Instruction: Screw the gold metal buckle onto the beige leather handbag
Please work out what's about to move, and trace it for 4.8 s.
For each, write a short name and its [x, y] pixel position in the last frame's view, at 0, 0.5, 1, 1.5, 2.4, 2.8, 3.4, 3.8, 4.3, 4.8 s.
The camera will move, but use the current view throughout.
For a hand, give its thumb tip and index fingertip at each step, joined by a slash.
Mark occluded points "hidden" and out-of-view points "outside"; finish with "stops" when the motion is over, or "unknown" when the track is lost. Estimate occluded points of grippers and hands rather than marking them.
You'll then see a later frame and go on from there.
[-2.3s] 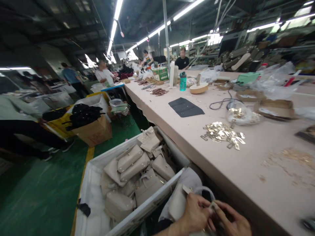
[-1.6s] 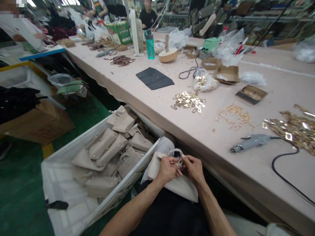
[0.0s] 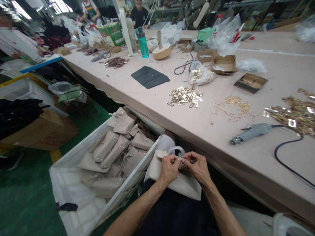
beige leather handbag: [176, 177] [177, 177] [180, 176] [179, 175] [178, 175] [179, 175] [182, 176] stops
gold metal buckle: [181, 161] [182, 161] [183, 161] [186, 175] [187, 173] [187, 171] stops
left hand: [181, 159]/[182, 163] [180, 160]/[182, 163] [182, 159]/[183, 163] [186, 175]/[186, 176] [186, 175]/[187, 175] [187, 173]/[188, 173] [188, 169]/[189, 174] [188, 168]/[190, 172] [190, 168]/[190, 170] [189, 170]/[192, 175]
right hand: [182, 159]/[184, 160] [182, 159]/[181, 161] [183, 159]/[183, 162] [188, 178]/[187, 178] [190, 173]/[188, 176] [190, 172]/[188, 174] [190, 167]/[190, 174] [191, 169]/[188, 171] [192, 168]/[189, 170] [191, 171]/[190, 174]

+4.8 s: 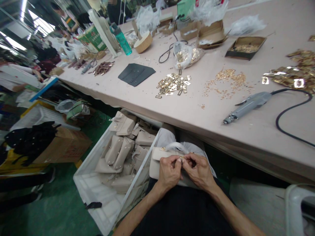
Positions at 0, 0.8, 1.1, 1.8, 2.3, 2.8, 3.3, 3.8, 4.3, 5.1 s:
left hand: [182, 159]/[186, 164] [181, 159]/[183, 165] [180, 159]/[183, 165] [180, 157]/[183, 165] [179, 159]/[183, 165] [179, 157]/[184, 160] [180, 163]/[185, 167] [180, 163]/[184, 169] [180, 163]/[183, 169] [180, 159]/[185, 157]
right hand: [183, 159]/[183, 163] [182, 160]/[181, 163] [182, 160]/[182, 163] [181, 158]/[181, 160] [180, 158]/[181, 161] [183, 157]/[179, 156] [184, 160]/[184, 163] [183, 162]/[182, 164] [182, 164]/[183, 164] [185, 156]/[186, 157]

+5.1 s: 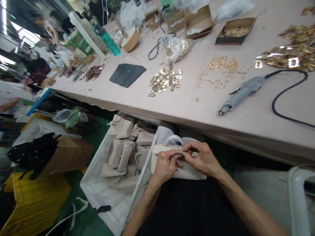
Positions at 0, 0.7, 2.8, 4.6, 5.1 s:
beige leather handbag: [178, 164] [178, 165] hidden [170, 161] [169, 162]
gold metal buckle: [180, 154] [178, 156] hidden [170, 146] [169, 146]
right hand: [183, 153]/[184, 154] [177, 151]/[181, 151] [146, 105]/[148, 105] unknown

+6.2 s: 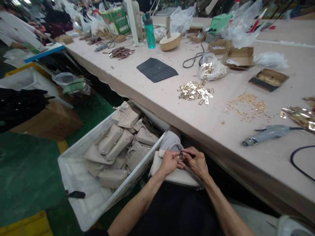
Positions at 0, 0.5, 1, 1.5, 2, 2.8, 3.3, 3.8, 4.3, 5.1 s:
beige leather handbag: [177, 170] [177, 171] [177, 171] [176, 171] [177, 172] [181, 171] [183, 166] [184, 166] [182, 166] [181, 165]
gray electric screwdriver: [267, 135] [267, 135] [267, 135] [267, 135] [267, 135] [267, 135] [267, 135] [296, 143] [286, 140] [271, 130]
right hand: [184, 153]/[182, 152] [184, 153]/[181, 152] [184, 153]/[181, 152] [183, 154]/[181, 152] [181, 155]/[178, 153] [184, 153]/[181, 151] [265, 127]/[286, 131] [289, 137]/[292, 135] [291, 130]/[294, 133] [274, 119]/[279, 124]

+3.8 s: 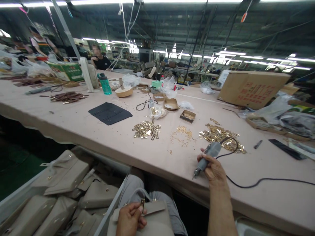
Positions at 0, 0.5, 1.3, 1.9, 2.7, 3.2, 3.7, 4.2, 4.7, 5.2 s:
beige leather handbag: [145, 221] [143, 223] [142, 222] [142, 223] [142, 226] [141, 234] stops
gray electric screwdriver: [208, 157] [204, 157] [196, 151] [196, 151] [197, 153] [175, 175] [165, 182] stops
right hand: [203, 155]/[205, 152] [201, 150]/[204, 151] [194, 144]/[198, 146] [192, 142]/[197, 146] [195, 143]/[198, 146] [167, 167]/[172, 168] [156, 173]/[161, 174] stops

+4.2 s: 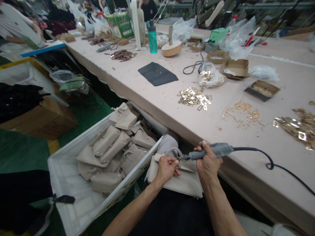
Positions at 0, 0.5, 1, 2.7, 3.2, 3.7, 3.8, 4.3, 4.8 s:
gray electric screwdriver: [209, 153] [209, 152] [209, 153] [203, 157] [227, 158] [258, 162] [262, 165] [295, 151] [278, 133]
left hand: [181, 160]/[180, 164] [180, 158]/[180, 164] [180, 159]/[180, 165] [180, 161]/[180, 166] [180, 161]/[181, 163] [180, 161]/[183, 161] [181, 161]/[184, 159] stops
right hand: [203, 141]/[207, 145] [203, 141]/[206, 145] [202, 142]/[206, 145] [187, 148]/[189, 152] [205, 153]/[210, 152] [242, 156]/[244, 155] [250, 155]/[252, 155] [294, 140]/[297, 143] [270, 123]/[280, 128]

